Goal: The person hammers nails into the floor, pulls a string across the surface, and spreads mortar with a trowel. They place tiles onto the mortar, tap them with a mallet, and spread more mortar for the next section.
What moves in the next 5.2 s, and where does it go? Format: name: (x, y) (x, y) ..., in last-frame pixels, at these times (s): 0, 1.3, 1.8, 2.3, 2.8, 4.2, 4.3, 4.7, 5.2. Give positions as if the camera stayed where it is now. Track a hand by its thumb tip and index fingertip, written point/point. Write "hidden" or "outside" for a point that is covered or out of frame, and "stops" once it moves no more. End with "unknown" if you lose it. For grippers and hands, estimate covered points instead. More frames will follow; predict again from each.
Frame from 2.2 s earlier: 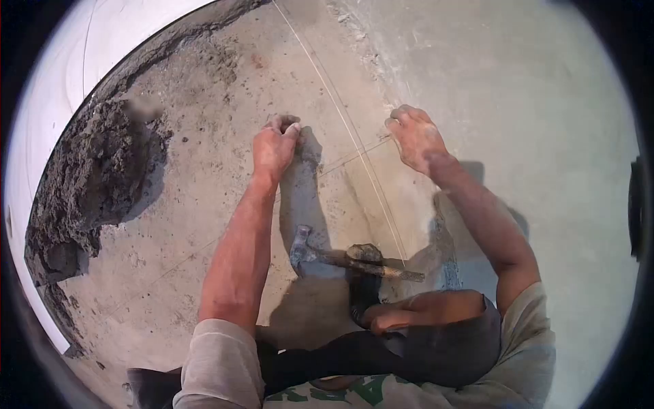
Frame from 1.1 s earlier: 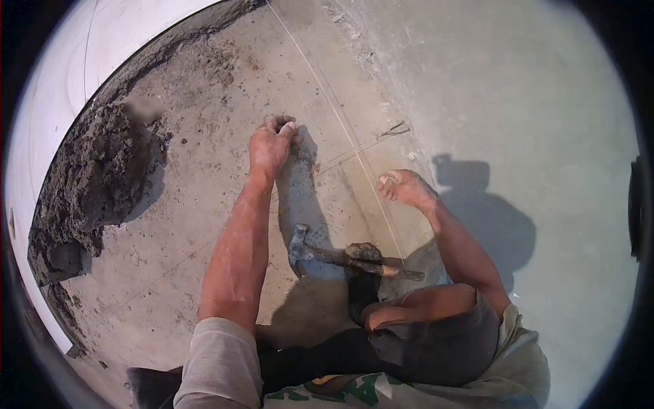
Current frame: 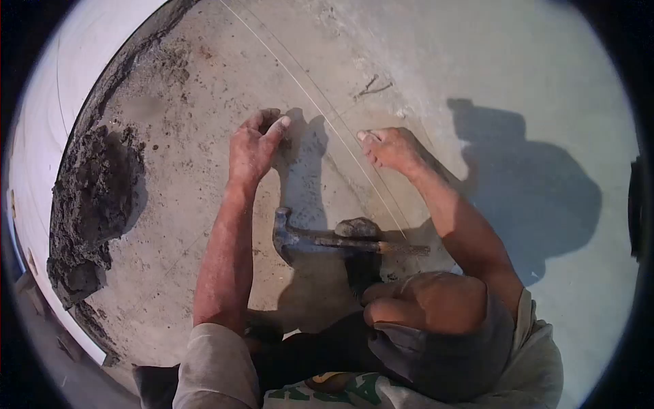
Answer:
claw hammer with wooden handle: (345, 243) (345, 243) (345, 243) (345, 243) (338, 245) hidden hidden hidden (72, 378)
left hand: (285, 121)/(275, 116) (298, 133)/(283, 116) (299, 133)/(282, 114) (299, 131)/(282, 115) (248, 111)/(239, 105) unknown
right hand: (359, 137)/(366, 152) (363, 136)/(369, 150) (362, 138)/(366, 147) (361, 136)/(364, 147) (323, 255)/(328, 234) unknown

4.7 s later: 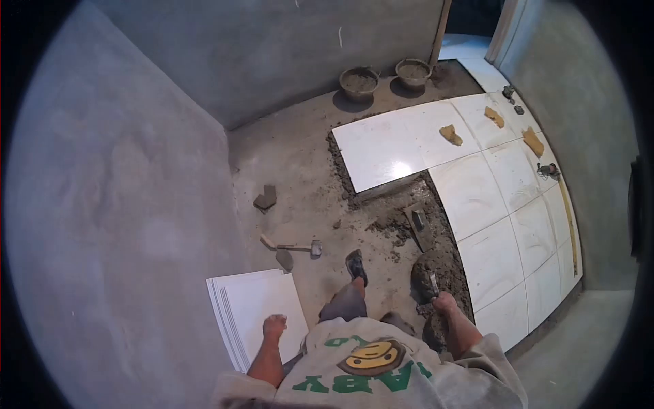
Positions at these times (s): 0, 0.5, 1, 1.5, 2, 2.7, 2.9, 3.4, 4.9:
claw hammer with wooden handle: (435, 287) (387, 210) (336, 141) (315, 165) (313, 175) (312, 179) (310, 171) hidden (304, 149)
left hand: (283, 315)/(283, 316) (262, 163)/(263, 165) (236, 134)/(236, 136) (303, 112)/(303, 111) (321, 116)/(323, 114) (323, 113)/(325, 112) (323, 114)/(325, 112) (325, 120)/(322, 125) (327, 121)/(324, 126)
right hand: (432, 300)/(435, 301) (384, 257)/(389, 260) (334, 143)/(336, 149) (314, 165)/(318, 162) (314, 174)/(316, 172) (314, 177)/(314, 178) (312, 168)/(314, 168) (306, 135)/(311, 133) (310, 139)/(316, 135)

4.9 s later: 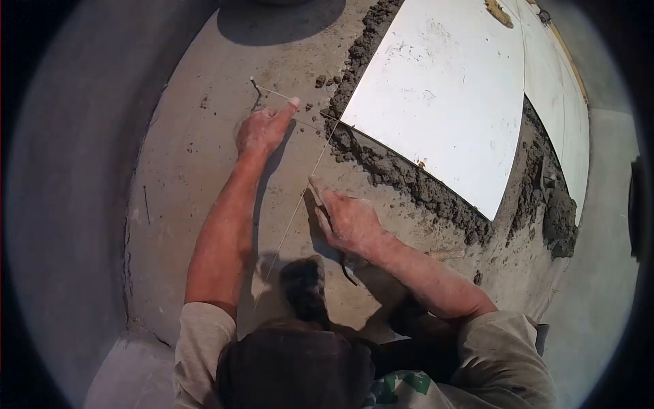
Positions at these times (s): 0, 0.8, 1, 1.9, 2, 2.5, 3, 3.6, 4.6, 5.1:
left hand: (295, 103)/(277, 122) (293, 103)/(277, 122) (294, 104)/(275, 119) (293, 104)/(275, 118) (292, 105)/(273, 117) (292, 104)/(274, 117) (293, 110)/(281, 127) (295, 133)/(295, 145) stops
right hand: (321, 213)/(317, 181) (321, 214)/(319, 182) (321, 214)/(320, 183) (321, 215)/(318, 187) (320, 215)/(318, 187) (320, 214)/(318, 188) (321, 212)/(319, 190) (309, 197)/(312, 211) (305, 196)/(316, 210) (310, 198)/(314, 209)

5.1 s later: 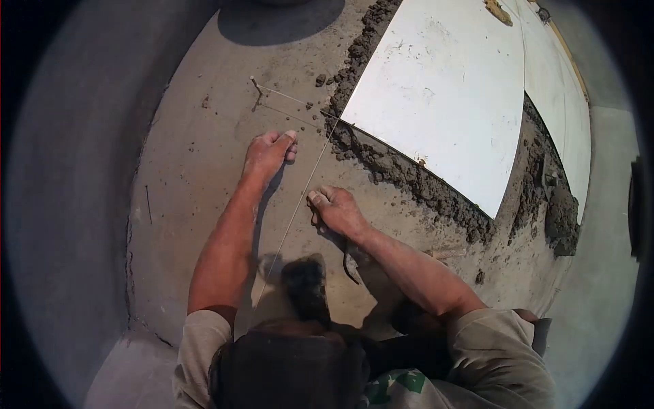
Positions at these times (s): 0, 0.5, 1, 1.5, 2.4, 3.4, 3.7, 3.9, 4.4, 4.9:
claw hammer with wooden handle: (354, 264) (354, 264) (354, 264) (354, 264) (407, 261) (534, 283) (495, 302) (503, 322) (508, 314) (508, 314)
rubber mallet with wooden handle: hidden hidden hidden hidden hidden (426, 332) (426, 332) (426, 332) (432, 330) (456, 308)
left hand: (293, 133)/(292, 144) (292, 133)/(293, 144) (292, 133)/(292, 143) (289, 133)/(291, 142) (316, 146)/(312, 156) (440, 106)/(417, 103) (509, 171)/(492, 161) (506, 171)/(492, 161) (507, 138)/(507, 121) (394, 77)/(394, 53)
right hand: (311, 196)/(315, 207) (306, 191)/(316, 208) (312, 193)/(314, 208) (320, 213)/(327, 214) (399, 274)/(397, 253) (522, 278)/(518, 282) (485, 293)/(484, 295) (497, 318)/(495, 323) (442, 342)/(450, 339) (464, 308)/(468, 307)

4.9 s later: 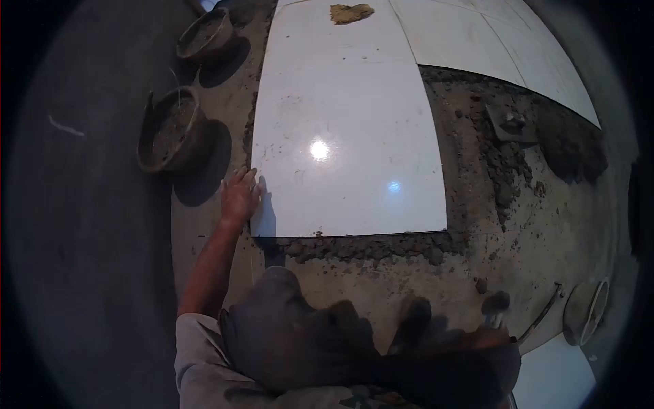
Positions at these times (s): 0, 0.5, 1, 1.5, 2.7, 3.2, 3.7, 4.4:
rubber mallet with wooden handle: (496, 315) (354, 142) (320, 153) (317, 164) (311, 143) (313, 148) (300, 150) (306, 165)
left hand: (259, 189)/(252, 171) (255, 171)/(239, 154) (258, 173)/(236, 157) (257, 172)/(234, 161) stops
right hand: (489, 318)/(496, 314) (341, 168)/(355, 181) (303, 171)/(310, 188) (305, 182)/(313, 203) (300, 169)/(309, 183) (304, 173)/(317, 188) (293, 176)/(311, 183) (305, 187)/(323, 195)

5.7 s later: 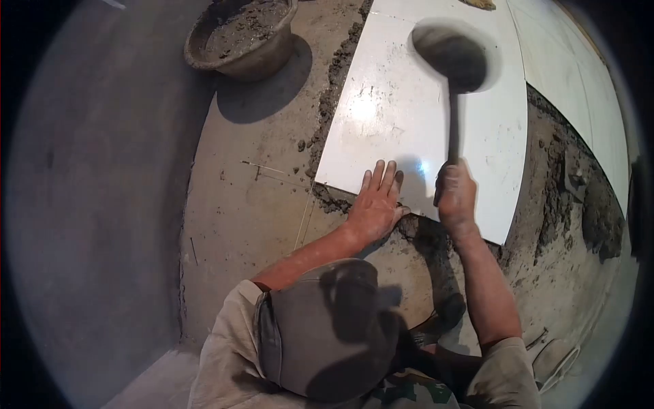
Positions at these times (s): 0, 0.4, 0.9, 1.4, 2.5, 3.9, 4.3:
rubber mallet with wooden handle: (454, 112) (443, 103) (439, 95) (425, 278) (407, 312) (494, 266) (499, 213)
left hand: (404, 212)/(398, 174) (411, 217)/(397, 173) (412, 217)/(398, 172) (308, 196)/(301, 202) (303, 176)/(303, 182) (414, 179)/(414, 156) (442, 176)/(435, 135)
right hand: (447, 165)/(441, 175) (451, 153)/(446, 173) (450, 143)/(445, 162) (464, 293)/(480, 284) (514, 261)/(514, 253) (504, 307)/(509, 298) (498, 256)/(490, 258)

